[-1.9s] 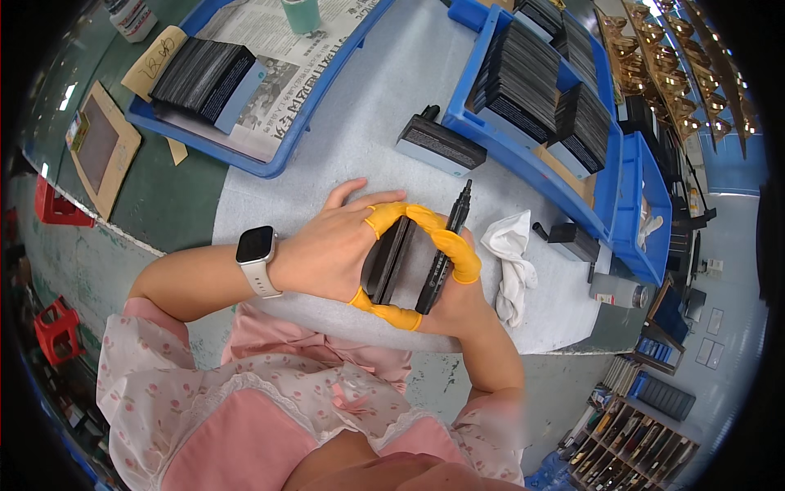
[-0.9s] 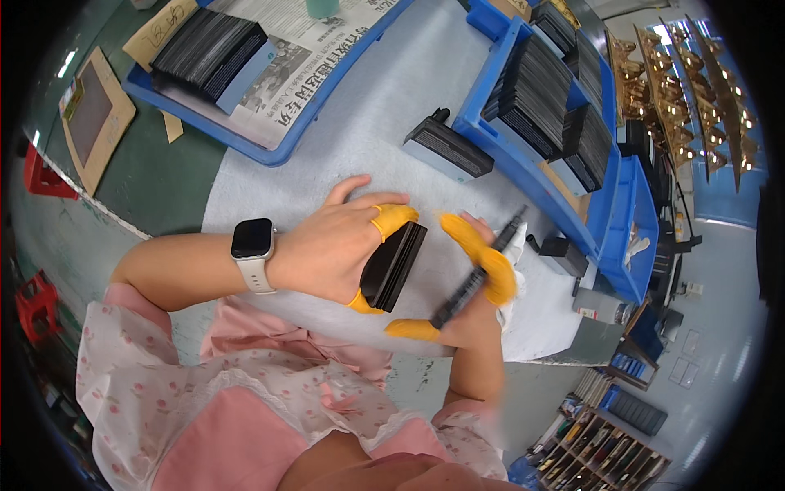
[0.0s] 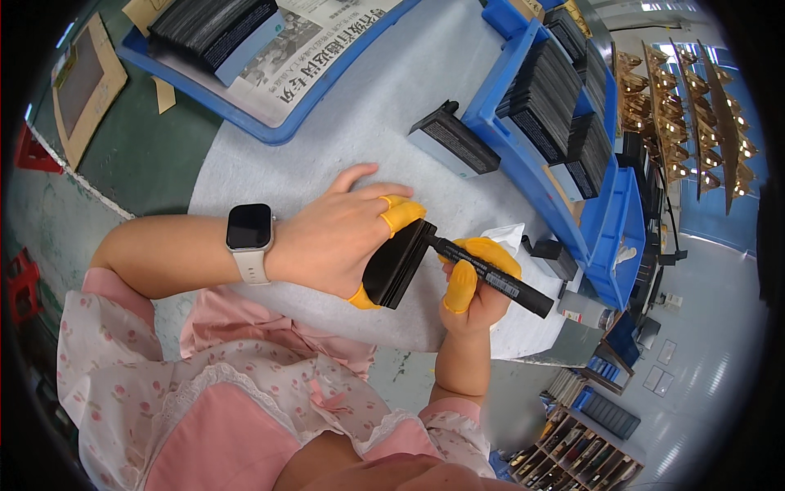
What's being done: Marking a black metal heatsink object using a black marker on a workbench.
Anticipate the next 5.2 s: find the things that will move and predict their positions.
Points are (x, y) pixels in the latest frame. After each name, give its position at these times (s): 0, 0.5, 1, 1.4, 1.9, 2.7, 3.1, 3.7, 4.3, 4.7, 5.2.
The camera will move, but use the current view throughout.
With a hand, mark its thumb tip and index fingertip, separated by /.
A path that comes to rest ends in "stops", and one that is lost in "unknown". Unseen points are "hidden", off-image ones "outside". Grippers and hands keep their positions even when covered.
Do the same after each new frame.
black marker pen: (493, 276) (495, 285) (474, 314) (471, 314) (475, 301) (475, 307) (471, 316) (462, 320) (464, 344) (464, 251) (459, 244)
stack of black metal plates: (399, 264) (402, 265) (404, 266) (405, 267) (405, 267) (404, 268) (403, 267) (402, 267) (404, 267) (393, 249) (390, 248)
right hand: (448, 268)/(471, 240) (444, 278)/(469, 251) (432, 303)/(459, 286) (427, 297)/(447, 287) (429, 284)/(452, 271) (433, 288)/(459, 275) (428, 296)/(448, 288) (422, 308)/(441, 294) (445, 334)/(459, 311) (381, 301)/(454, 223) (371, 295)/(451, 226)

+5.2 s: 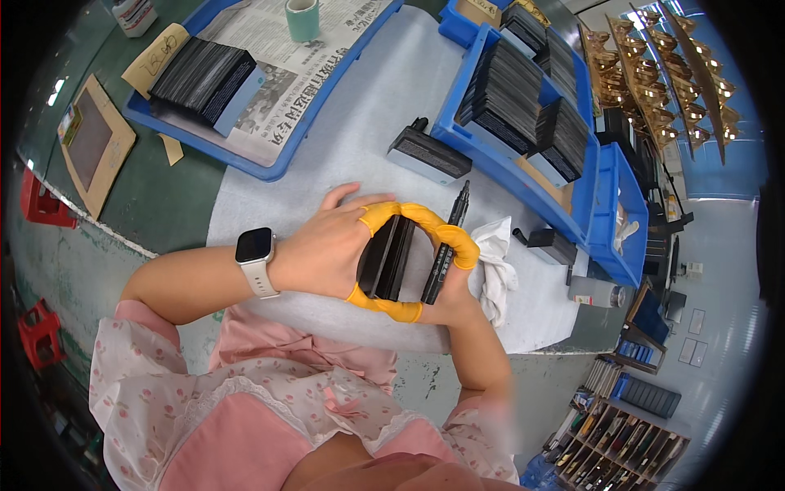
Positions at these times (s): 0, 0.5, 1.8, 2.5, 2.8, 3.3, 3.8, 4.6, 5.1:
black marker pen: (446, 244) (527, 242) (516, 240) (518, 238) (509, 231) (524, 236) (472, 241) (462, 243) (459, 244)
stack of black metal plates: (386, 258) (363, 250) (359, 248) (362, 249) (365, 249) (370, 250) (375, 250) (397, 254) (394, 252)
small batch of black metal plates: hidden (505, 309) (487, 302) (492, 297) (481, 287) (491, 289) (410, 253) hidden hidden
right hand: (376, 303)/(433, 228) (552, 236)/(537, 236) (521, 218)/(502, 219) (525, 224)/(508, 222) (491, 231)/(458, 224) (539, 234)/(525, 226) (394, 300)/(473, 222) (386, 297)/(454, 227) (385, 294)/(439, 222)

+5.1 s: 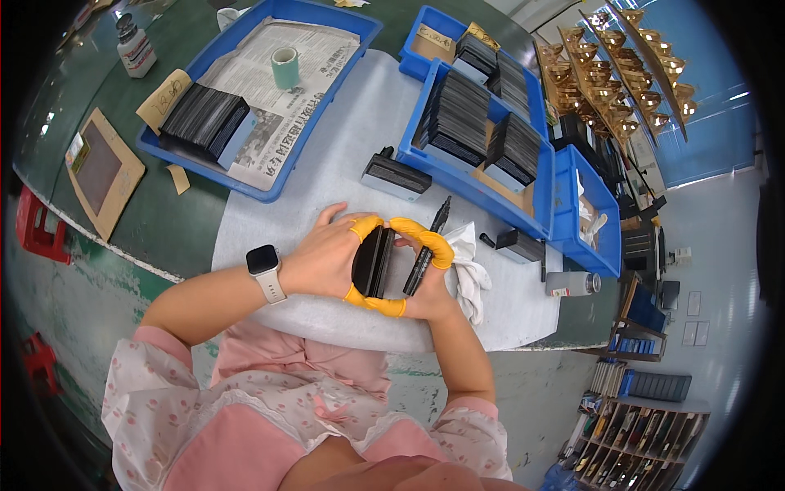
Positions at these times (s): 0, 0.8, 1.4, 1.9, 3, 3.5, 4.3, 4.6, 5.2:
black marker pen: (427, 248) (419, 242) (413, 241) (414, 249) (412, 259) (409, 251) (412, 267) stops
stack of black metal plates: (373, 261) (369, 256) (367, 252) (366, 300) (360, 268) (361, 269) (363, 280) stops
left hand: (375, 294)/(385, 226) (371, 293)/(382, 218) (364, 296)/(381, 211) (353, 295)/(394, 275) (372, 303)/(389, 238) (377, 309)/(400, 236) (361, 317)/(383, 257) (369, 309)/(380, 260) (363, 315)/(390, 255)
right hand: (369, 299)/(407, 230) (360, 299)/(405, 222) (351, 292)/(401, 227) (366, 308)/(404, 223) (350, 300)/(382, 244) (355, 302)/(378, 245) (361, 314)/(381, 259) stops

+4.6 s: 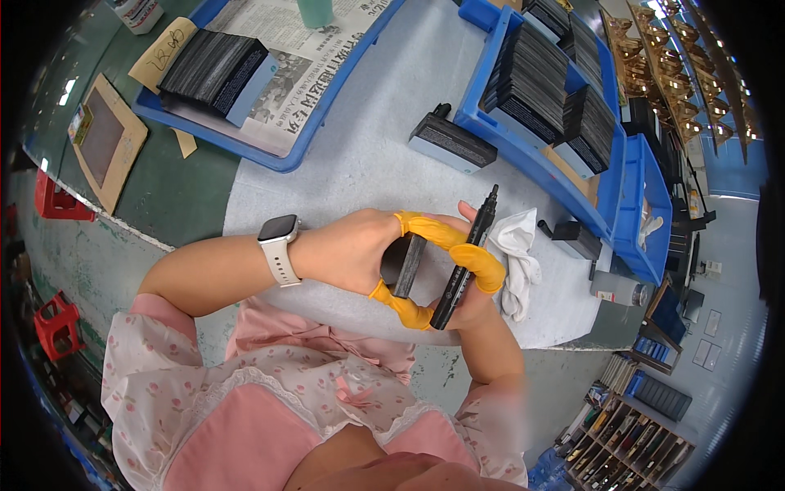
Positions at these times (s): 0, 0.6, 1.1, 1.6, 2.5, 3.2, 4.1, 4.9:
black marker pen: (465, 260) (467, 259) (467, 260) (468, 260) (469, 259) (473, 258) (476, 258) (521, 290)
stack of black metal plates: (402, 264) (404, 264) (403, 265) (402, 265) (401, 266) (402, 267) (406, 267) (418, 271)
left hand: (404, 299)/(423, 242) (397, 303)/(436, 236) (394, 303)/(434, 236) (398, 306)/(436, 239) (396, 302)/(428, 240) (397, 301)/(429, 239) (406, 298)/(426, 239) (415, 295)/(439, 243)

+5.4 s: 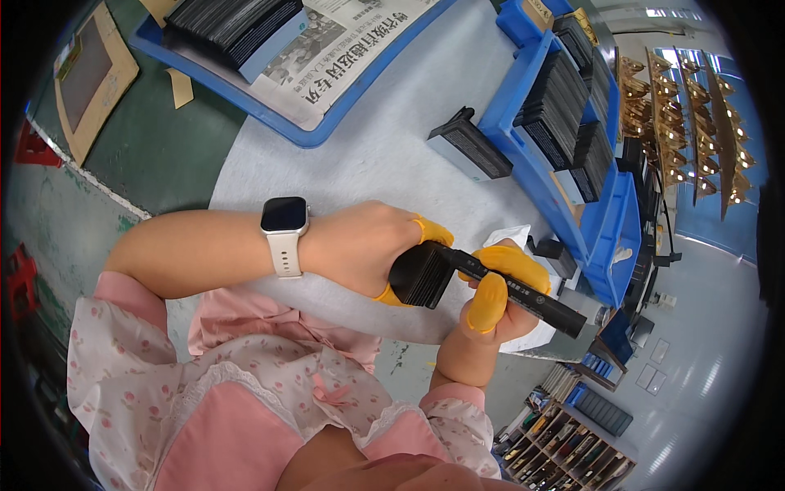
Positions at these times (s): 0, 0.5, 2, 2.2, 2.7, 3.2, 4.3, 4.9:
black marker pen: (512, 290) (509, 301) (478, 352) (487, 349) (504, 325) (512, 307) (487, 352) (475, 361)
left hand: (413, 292)/(440, 247) (416, 292)/(436, 253) (396, 294)/(438, 252) (399, 293)/(447, 248) (417, 290)/(428, 259) (412, 287)/(423, 259) (397, 292)/(447, 248) (394, 290)/(443, 246)
right hand: (476, 281)/(489, 252) (458, 288)/(473, 267) (446, 332)/(452, 318) (464, 338)/(462, 313) (472, 313)/(475, 286) (465, 302)/(502, 270) (463, 324)/(463, 309) (415, 352)/(441, 318)

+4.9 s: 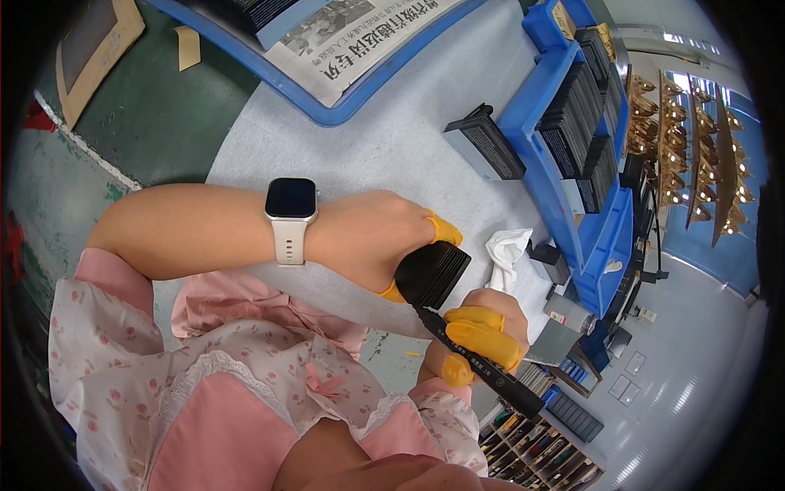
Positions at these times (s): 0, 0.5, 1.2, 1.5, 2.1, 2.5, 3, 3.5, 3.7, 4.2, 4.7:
black marker pen: (478, 363) (487, 358) (503, 337) (505, 344) (513, 347) (497, 339) (508, 328) (507, 334) (500, 339) (480, 361) (493, 363)
stack of black metal plates: (432, 274) (435, 276) (423, 291) (424, 293) (424, 287) (420, 280) (417, 281) (418, 281) (417, 281) (422, 280) (425, 271)
left hand: (393, 282)/(447, 241) (403, 285)/(437, 250) (401, 287)/(435, 254) (407, 289)/(428, 262) (406, 283)/(427, 259) (407, 284)/(441, 250) (406, 288)/(447, 248) (402, 288)/(446, 248) (390, 288)/(444, 246) (391, 287)/(448, 247) (401, 288)/(454, 243)
right hand: (417, 350)/(448, 318) (423, 343)/(456, 313) (499, 300)/(490, 308) (489, 302)/(481, 306) (480, 303)/(480, 306) (483, 333)/(473, 300) (493, 329)/(483, 291) (485, 339)/(480, 299) (475, 342)/(474, 303) (449, 335)/(457, 325) (441, 353)/(465, 329)

